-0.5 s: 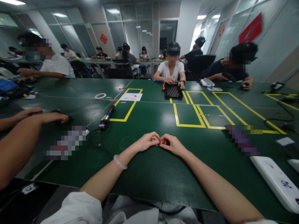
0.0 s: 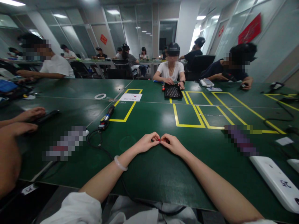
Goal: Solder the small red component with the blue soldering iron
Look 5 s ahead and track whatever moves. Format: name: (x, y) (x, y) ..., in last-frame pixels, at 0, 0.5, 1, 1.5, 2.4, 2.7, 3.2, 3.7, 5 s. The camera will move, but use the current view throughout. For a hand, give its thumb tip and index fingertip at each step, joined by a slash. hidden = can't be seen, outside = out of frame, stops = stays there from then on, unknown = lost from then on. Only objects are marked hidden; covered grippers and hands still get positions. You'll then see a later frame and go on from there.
blue and black corded soldering iron: (107, 116) (107, 116) (107, 116) (107, 116) (108, 117) (119, 117) (153, 125) (161, 131) (150, 124)
left hand: (160, 142)/(160, 141) (160, 143)/(160, 140) (159, 144)/(159, 140) (154, 137)/(155, 134) (111, 127)/(106, 125) (120, 127)/(116, 124) (150, 138)/(149, 130) (157, 146)/(158, 137) (149, 136)/(149, 125)

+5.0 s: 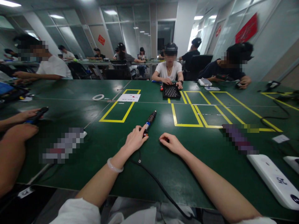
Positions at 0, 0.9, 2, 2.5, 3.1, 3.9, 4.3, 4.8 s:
blue and black corded soldering iron: (148, 124) (113, 119) stops
left hand: (147, 136)/(147, 125) (113, 127)/(110, 121) (116, 122)/(115, 121) (158, 143)/(158, 140) (157, 142)/(157, 140) (158, 144)/(158, 141) (158, 142)/(158, 141) (128, 125)/(125, 119)
right hand: (161, 140)/(160, 141) (161, 141)/(160, 142) (161, 142)/(160, 143) (159, 146)/(157, 142) (158, 144)/(158, 141) stops

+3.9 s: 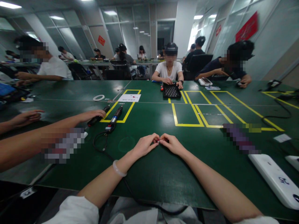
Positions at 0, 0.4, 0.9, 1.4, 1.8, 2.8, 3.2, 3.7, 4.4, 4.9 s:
blue and black corded soldering iron: (114, 119) (114, 119) (114, 119) (115, 119) (133, 122) (158, 129) (159, 129) (159, 126) (127, 119) (118, 118)
left hand: (159, 144)/(159, 141) (159, 142)/(159, 141) (129, 125)/(126, 119) (118, 129)/(113, 123) (135, 132)/(132, 125) (158, 142)/(157, 131) (159, 142)/(157, 131) (159, 139)/(157, 127) (129, 126)/(124, 121) (118, 127)/(115, 120)
right hand: (160, 141)/(161, 142) (160, 143)/(160, 141) (160, 142)/(160, 141) (160, 142)/(160, 141) (159, 142)/(160, 140) (161, 141)/(161, 139) (161, 139)/(160, 140) (161, 140)/(159, 137) stops

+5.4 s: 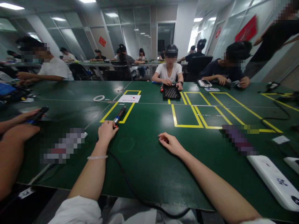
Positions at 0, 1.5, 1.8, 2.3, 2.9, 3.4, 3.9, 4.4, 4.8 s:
blue and black corded soldering iron: (117, 119) (117, 119) (117, 119) (117, 119) (117, 119) (116, 119) (117, 119) (125, 120) (141, 124)
left hand: (117, 128)/(114, 127) (158, 142)/(157, 140) (158, 142)/(157, 140) (157, 142)/(157, 141) (133, 126)/(130, 120) (118, 127)/(114, 123) (120, 127)/(116, 123) (127, 128)/(124, 123) (142, 135)/(140, 125)

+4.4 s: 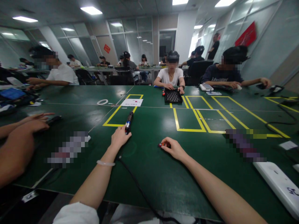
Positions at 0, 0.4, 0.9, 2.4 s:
blue and black corded soldering iron: (128, 124) (144, 128) (160, 135) (154, 130)
left hand: (130, 132)/(127, 127) (145, 139)/(143, 129) (160, 149)/(159, 136) (152, 142)/(151, 132)

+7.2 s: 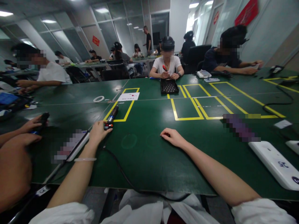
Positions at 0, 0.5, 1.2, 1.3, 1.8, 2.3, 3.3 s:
left hand: (112, 128)/(107, 123) (112, 123)/(109, 123) (163, 132)/(163, 128) (163, 133)/(163, 128) (161, 130)/(160, 130) (160, 131)/(160, 130) (127, 121)/(122, 115)
right hand: (163, 136)/(161, 137) (163, 136)/(161, 137) (165, 128)/(164, 130) (164, 130)/(164, 131) (163, 129)/(162, 131) (163, 130)/(161, 130) (161, 135)/(161, 133)

